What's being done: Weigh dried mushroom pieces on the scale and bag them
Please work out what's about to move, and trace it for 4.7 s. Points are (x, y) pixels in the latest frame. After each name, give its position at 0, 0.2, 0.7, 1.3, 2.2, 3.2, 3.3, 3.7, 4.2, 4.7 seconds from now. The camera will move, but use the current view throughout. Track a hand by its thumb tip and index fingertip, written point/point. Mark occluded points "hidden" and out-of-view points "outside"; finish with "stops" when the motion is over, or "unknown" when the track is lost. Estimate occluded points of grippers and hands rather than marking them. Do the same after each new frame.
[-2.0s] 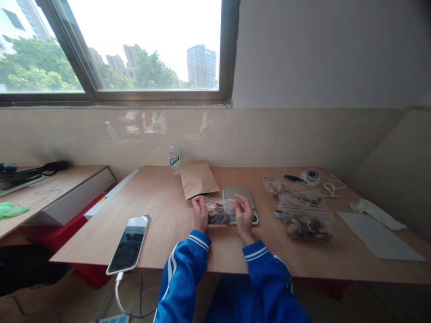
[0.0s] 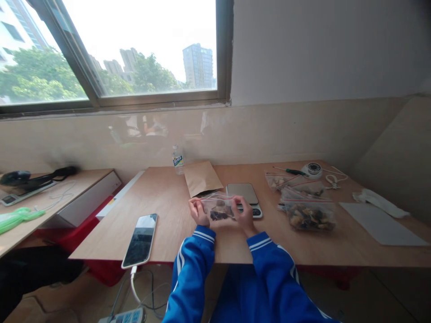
left hand: (197, 200)/(199, 200) (203, 197)/(204, 197) (206, 195)/(205, 194) (194, 196)/(195, 198) (198, 197)/(198, 198) unknown
right hand: (233, 201)/(231, 200) (241, 196)/(239, 195) (244, 194)/(241, 196) (229, 199)/(228, 195) (236, 194)/(235, 193) (235, 194)/(236, 194) (232, 195)/(235, 192) (232, 196)/(231, 195) (231, 197)/(231, 197) (230, 197)/(228, 198)

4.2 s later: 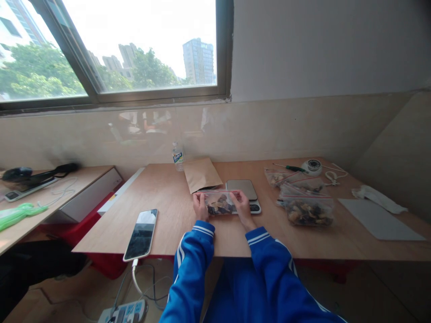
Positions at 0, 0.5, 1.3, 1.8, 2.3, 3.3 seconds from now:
small clear zip bag of dried mushroom pieces: (220, 203) (220, 204) (218, 204) (211, 211) (211, 211) (221, 212)
right hand: (231, 193)/(231, 193) (230, 194)/(228, 195) (232, 197)/(233, 189) (207, 201)/(208, 203) (208, 201)/(209, 205) (224, 200)/(222, 204)

